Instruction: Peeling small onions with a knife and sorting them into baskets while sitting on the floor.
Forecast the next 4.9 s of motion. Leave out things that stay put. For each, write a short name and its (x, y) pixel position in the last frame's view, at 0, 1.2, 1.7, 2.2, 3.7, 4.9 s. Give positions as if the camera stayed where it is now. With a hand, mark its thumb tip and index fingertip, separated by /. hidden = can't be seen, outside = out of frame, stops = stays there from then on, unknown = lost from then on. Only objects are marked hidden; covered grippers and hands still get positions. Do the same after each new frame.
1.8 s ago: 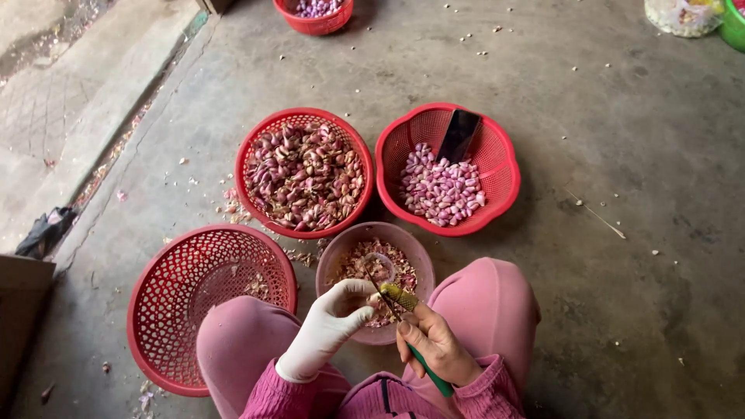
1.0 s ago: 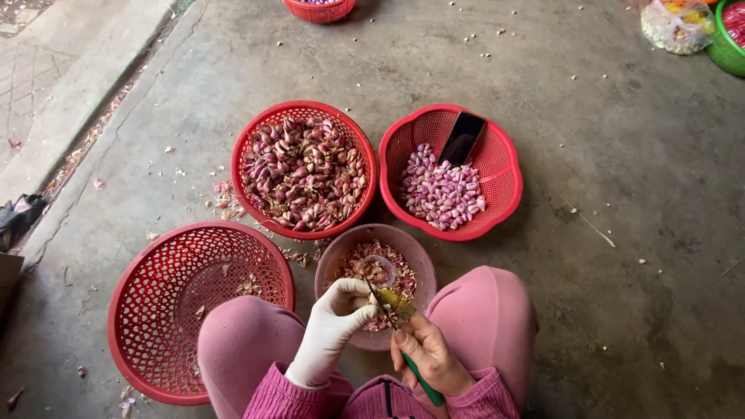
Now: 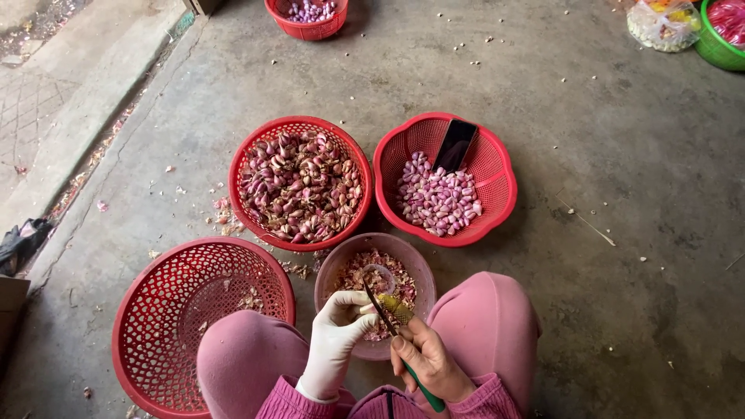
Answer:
green-handled knife: (398, 343) (406, 351) (403, 348) (406, 349) (415, 345) (403, 336)
right hand: (396, 342)/(384, 325) (404, 342)/(385, 313) (402, 338)/(387, 310) (407, 334)/(384, 306) (412, 330)/(391, 306) (403, 333)/(390, 319)

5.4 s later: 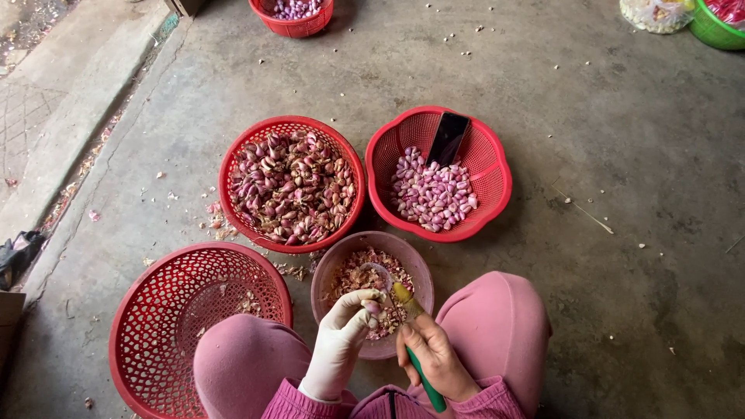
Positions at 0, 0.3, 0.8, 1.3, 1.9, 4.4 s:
green-handled knife: (409, 343) (402, 353) (405, 352) (411, 347) (401, 345) (460, 348)
left hand: (368, 314)/(371, 294) (373, 318)/(371, 303) (375, 319)/(372, 306) (373, 319)/(377, 304) (378, 318)/(371, 304) (342, 211)/(338, 206)
right hand: (406, 329)/(396, 312) (400, 342)/(382, 325) (402, 341)/(383, 322) (409, 328)/(394, 308) (399, 339)/(384, 321) (452, 343)/(455, 287)

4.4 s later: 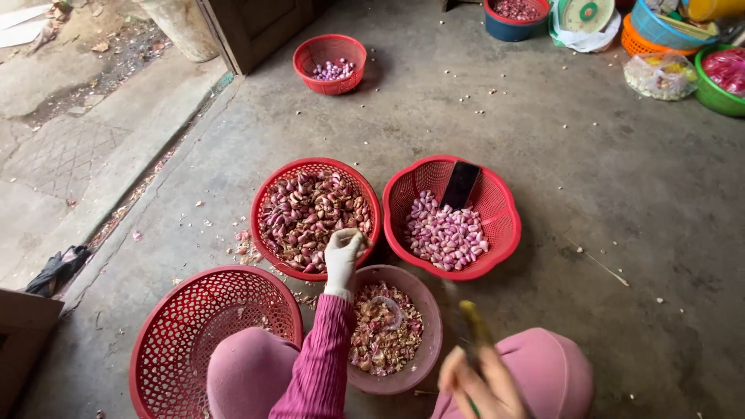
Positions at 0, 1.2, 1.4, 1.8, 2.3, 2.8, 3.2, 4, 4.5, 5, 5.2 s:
green-handled knife: (463, 367) (412, 345) (414, 356) (411, 358) (417, 360) (413, 366) stops
left hand: (359, 237)/(354, 232) (388, 341)/(384, 327) (381, 331)/(380, 309) (386, 334)/(384, 318) (385, 328)/(385, 315) (387, 328)/(388, 319) (388, 332)/(386, 319) (387, 331)/(386, 318) (386, 330)/(385, 318) (384, 329)/(387, 314) (389, 332)/(385, 311)
right hand: (455, 361)/(460, 309) (404, 345)/(400, 315) (412, 346)/(411, 356) (410, 351)/(396, 329) (417, 346)/(404, 331) (413, 353)/(399, 321) (418, 353)/(402, 319) (416, 354)/(398, 326) (414, 354)/(400, 320) (417, 354)/(406, 342) (413, 357)/(398, 336)

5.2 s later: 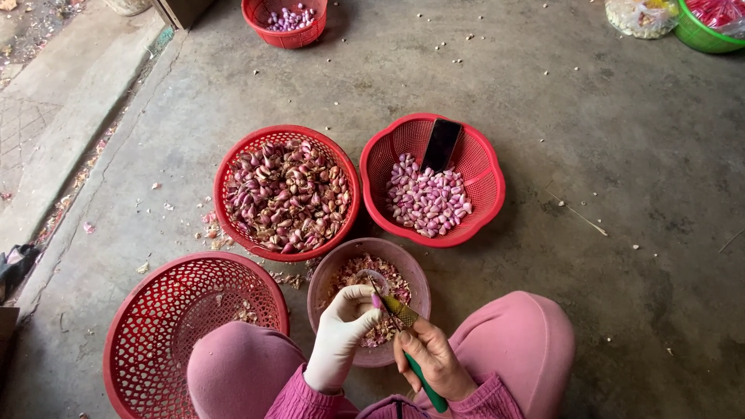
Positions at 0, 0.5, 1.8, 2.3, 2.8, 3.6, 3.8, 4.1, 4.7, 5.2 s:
green-handled knife: (403, 345) (405, 349) (416, 341) (408, 346) (403, 347) (426, 331) (423, 342) (437, 321) (414, 318) (424, 304)
small shallot: (377, 301) (379, 304) (380, 304) (378, 303) (380, 300) (376, 292) (378, 255) hidden hidden hidden
left hand: (378, 314)/(373, 292) (380, 317)/(374, 296) (375, 310)/(379, 291) (377, 313)/(373, 291) (377, 312)/(378, 288) (373, 300)/(370, 288) (384, 259)/(382, 248) (344, 217)/(344, 213) (301, 230)/(300, 234) (300, 234)/(299, 233)
right hand: (404, 337)/(388, 317) (409, 336)/(390, 301) (416, 329)/(402, 309) (407, 335)/(392, 316) (402, 338)/(387, 299) (426, 317)/(413, 296) (422, 324)/(409, 320) (441, 310)/(419, 302) (407, 338)/(411, 340) (425, 304)/(418, 315)

